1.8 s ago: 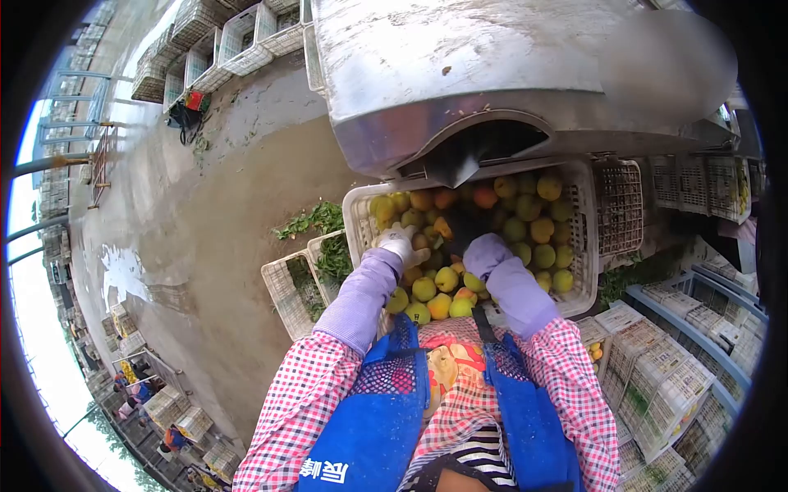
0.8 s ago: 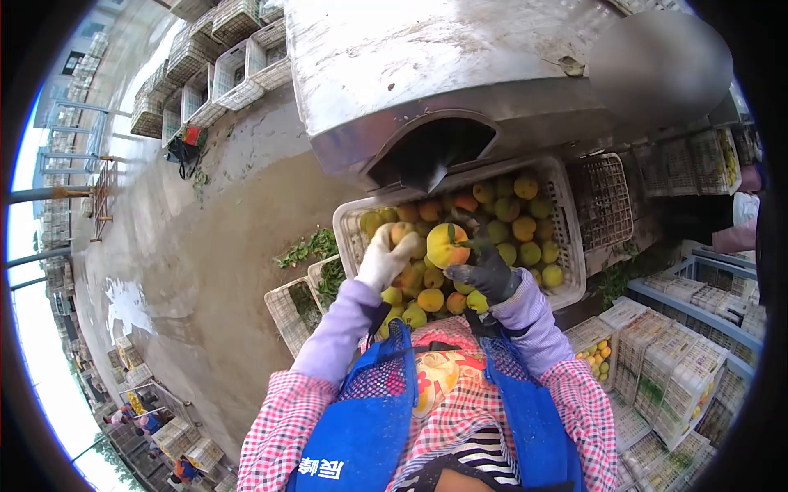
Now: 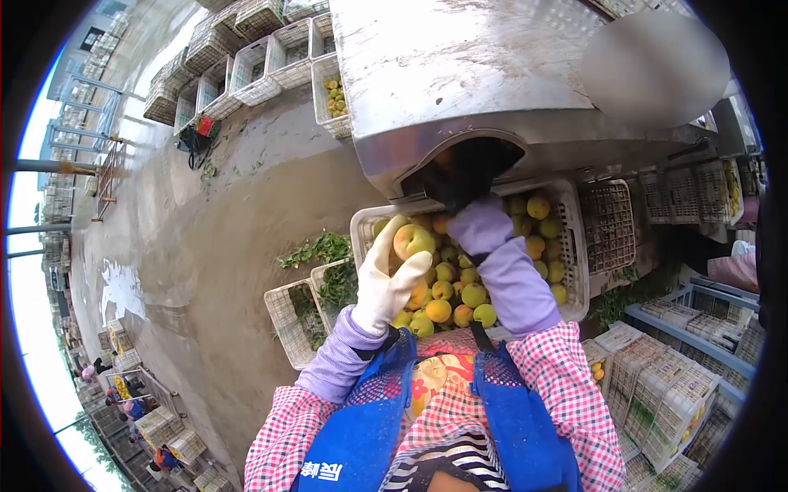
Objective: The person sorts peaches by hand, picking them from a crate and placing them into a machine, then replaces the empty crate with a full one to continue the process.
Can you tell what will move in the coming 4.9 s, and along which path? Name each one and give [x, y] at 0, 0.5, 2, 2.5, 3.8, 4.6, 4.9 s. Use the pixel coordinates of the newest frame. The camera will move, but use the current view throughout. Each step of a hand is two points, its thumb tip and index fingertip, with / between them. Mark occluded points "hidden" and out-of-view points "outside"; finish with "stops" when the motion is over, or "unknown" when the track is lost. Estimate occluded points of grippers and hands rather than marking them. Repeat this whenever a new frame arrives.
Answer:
yellow-orange peach: [414, 242] [447, 220] hidden hidden hidden hidden hidden
yellow peach: hidden hidden hidden [434, 267] [435, 248] hidden hidden
left hand: [422, 255]/[401, 218] [407, 243]/[416, 217] [407, 234]/[377, 222] [437, 247]/[440, 244] [410, 239]/[428, 221] [449, 305]/[441, 275] [444, 331]/[451, 298]
right hand: [422, 217]/[436, 175] [433, 240]/[460, 192] [468, 298]/[472, 280] [468, 300]/[476, 264] [424, 276]/[455, 224] [458, 246]/[462, 218] [488, 326]/[472, 306]

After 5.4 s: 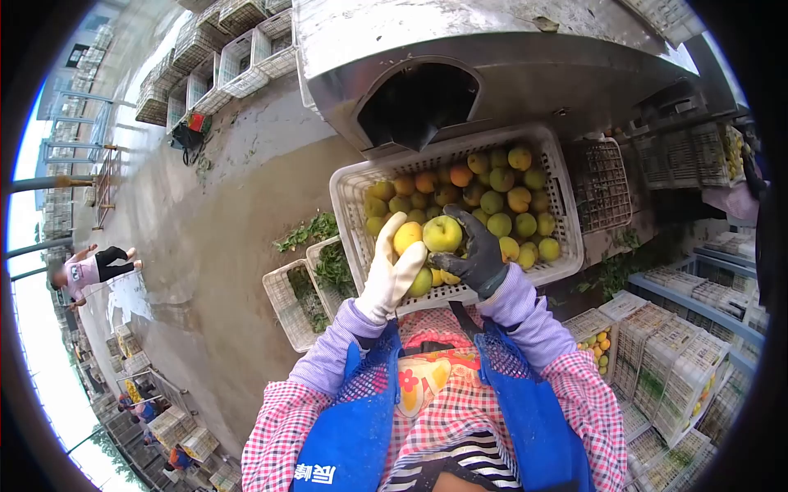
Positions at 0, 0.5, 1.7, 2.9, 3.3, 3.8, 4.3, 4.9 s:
yellow-orange peach: [410, 239] [376, 218] [384, 265] hidden hidden hidden hidden hidden
green peach: [419, 282] [381, 264] [365, 308] [401, 223] [412, 157] hidden hidden hidden
left hand: [421, 248]/[401, 217] [383, 234]/[367, 195] [354, 267]/[372, 246] [376, 214]/[396, 194] [352, 208]/[362, 187] [432, 265]/[419, 228] [422, 240]/[413, 222] [389, 206]/[392, 196]
right hand: [432, 257]/[445, 211] [402, 150]/[410, 112] [373, 296]/[386, 235] [393, 253]/[413, 196] [396, 172]/[425, 133] [436, 209]/[431, 201] [434, 234]/[426, 215] [423, 240]/[437, 192]

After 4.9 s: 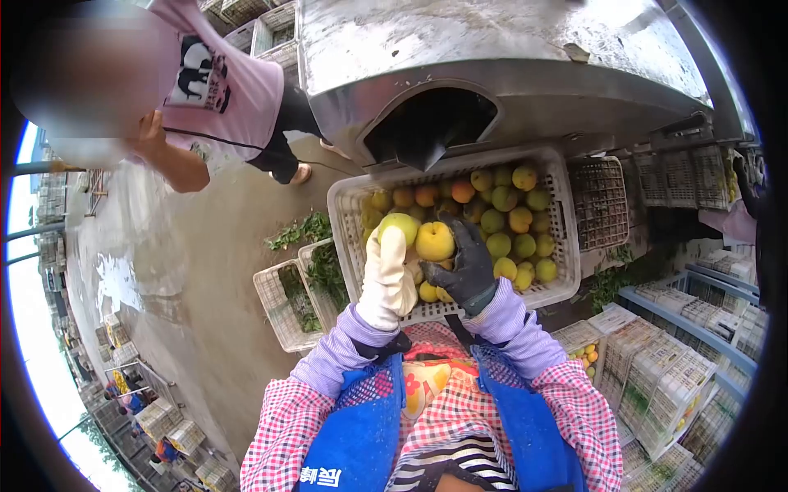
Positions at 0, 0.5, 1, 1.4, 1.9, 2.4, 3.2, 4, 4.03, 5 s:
yellow peach: [433, 241] [411, 118] hidden hidden hidden hidden hidden hidden hidden hidden
yellow-orange peach: [411, 271] [384, 215] [416, 164] hidden hidden hidden hidden hidden hidden hidden
yellow-green peach: [398, 230] [344, 231] [364, 211] [388, 219] [404, 215] [416, 93] hidden hidden hidden hidden
pale yellow peach: hidden hidden hidden hidden hidden hidden [453, 269] [441, 202] [440, 193] hidden
yellow-green peach: hidden hidden hidden hidden hidden hidden hidden [395, 223] [390, 222] [411, 150]
left hand: [392, 233]/[394, 218] [319, 243]/[364, 211] [347, 217]/[378, 191] [399, 242]/[377, 190] [412, 226]/[389, 205] [407, 303]/[397, 268] [405, 301]/[406, 285] [389, 235]/[390, 213] [385, 236]/[385, 213] [377, 227]/[352, 195]
right hand: [423, 266]/[441, 217] [400, 175]/[416, 130] [406, 179]/[424, 141] [396, 230]/[412, 163] [387, 245]/[415, 192] [417, 177]/[420, 154] [448, 294]/[439, 246] [430, 224]/[458, 182] [427, 213]/[456, 173] [394, 164]/[423, 127]

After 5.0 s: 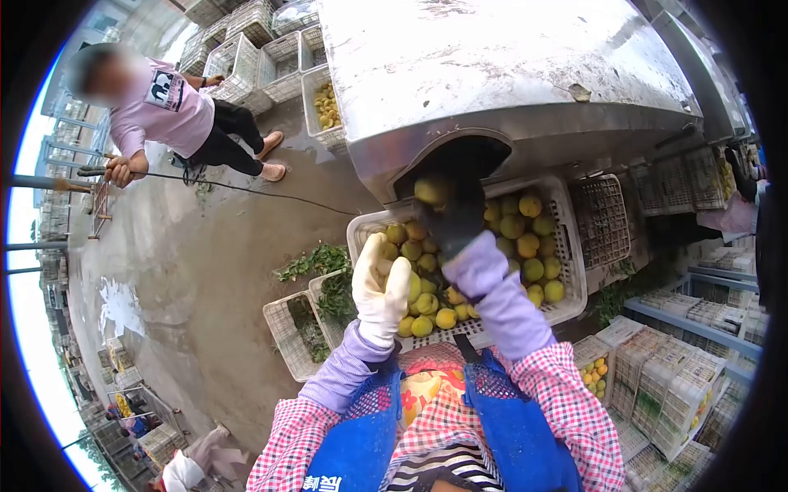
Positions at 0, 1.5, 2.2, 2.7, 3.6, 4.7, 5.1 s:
yellow-orange peach: hidden hidden [437, 272] [436, 188] hidden hidden hidden
green peach: hidden hidden [423, 299] [408, 258] hidden hidden hidden
yellow-green peach: hidden hidden hidden hidden hidden [446, 274] [434, 195]
yellow peach: hidden hidden hidden hidden hidden [424, 299] [409, 262]
left hand: [404, 262]/[378, 233] [440, 311]/[431, 289] [431, 278]/[439, 266] [391, 226]/[416, 220] [385, 235]/[398, 225] [426, 268]/[449, 260] [395, 232]/[416, 222]
right hand: [416, 203]/[442, 167] [446, 287]/[441, 277] [425, 299]/[443, 243] [431, 195]/[449, 167] [425, 210]/[443, 171] [439, 302]/[448, 245] [420, 208]/[451, 175]

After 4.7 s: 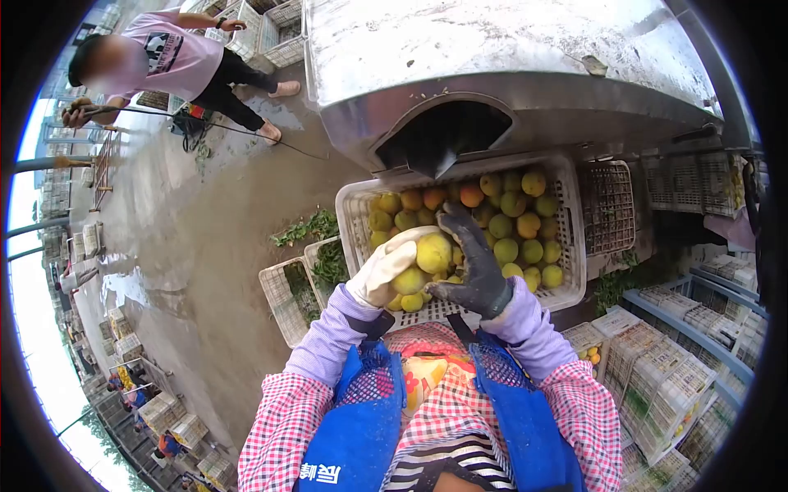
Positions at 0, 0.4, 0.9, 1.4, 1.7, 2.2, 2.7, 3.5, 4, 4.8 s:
yellow-green peach: [433, 252] [425, 166] hidden hidden hidden hidden hidden hidden hidden hidden
yellow peach: [409, 278] [394, 236] [409, 225] [419, 196] [428, 115] hidden hidden hidden hidden hidden
yellow peach: hidden hidden hidden hidden hidden [449, 247] [429, 231] hidden hidden hidden
golden peach: hidden hidden hidden hidden hidden hidden [400, 255] [396, 218] [425, 145] hidden
left hand: [411, 245]/[439, 237] [380, 204]/[404, 194] [398, 213]/[402, 196] [385, 207]/[393, 186] [412, 249]/[404, 230] [429, 286]/[431, 274] [401, 220]/[419, 214] [374, 195]/[389, 179] [361, 201]/[382, 188] [523, 225]/[515, 192]
right hand: [425, 282]/[437, 221] [410, 178]/[446, 144] [392, 237]/[417, 190] [407, 209]/[432, 168] [425, 139]/[445, 109] [445, 261]/[448, 237] [416, 264]/[439, 204] [407, 201]/[423, 154] [409, 182]/[425, 151] [528, 186]/[527, 166]

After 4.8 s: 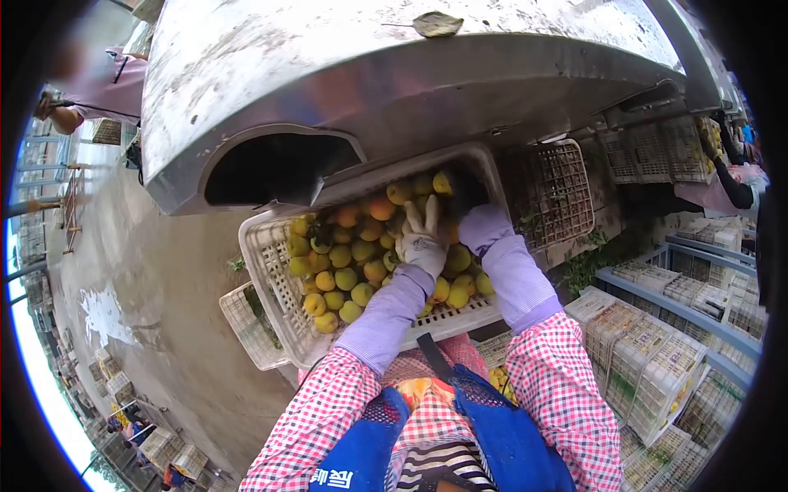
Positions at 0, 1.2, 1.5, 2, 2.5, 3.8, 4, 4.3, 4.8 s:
golden peach: [443, 183] [300, 250] [304, 164] hidden hidden hidden hidden hidden hidden
yellow-orange peach: hidden [243, 267] [238, 281] [272, 267] [274, 238] hidden hidden hidden hidden
green peach: hidden [267, 314] [253, 328] [251, 311] [259, 292] [274, 251] [279, 211] hidden hidden
left hand: [441, 232]/[427, 198] [252, 295]/[237, 253] [237, 309]/[229, 261] [266, 304]/[246, 252] [270, 286]/[251, 246] [243, 251]/[262, 227] [243, 249]/[258, 229] [304, 253]/[306, 231] [414, 197]/[377, 189]
right hand: [445, 187]/[443, 165] [291, 277]/[307, 222] [310, 212]/[326, 170] [259, 308]/[271, 236] [262, 275]/[285, 208] [261, 272]/[290, 215] [269, 229]/[287, 178] [281, 201]/[296, 154] [453, 221]/[453, 190]

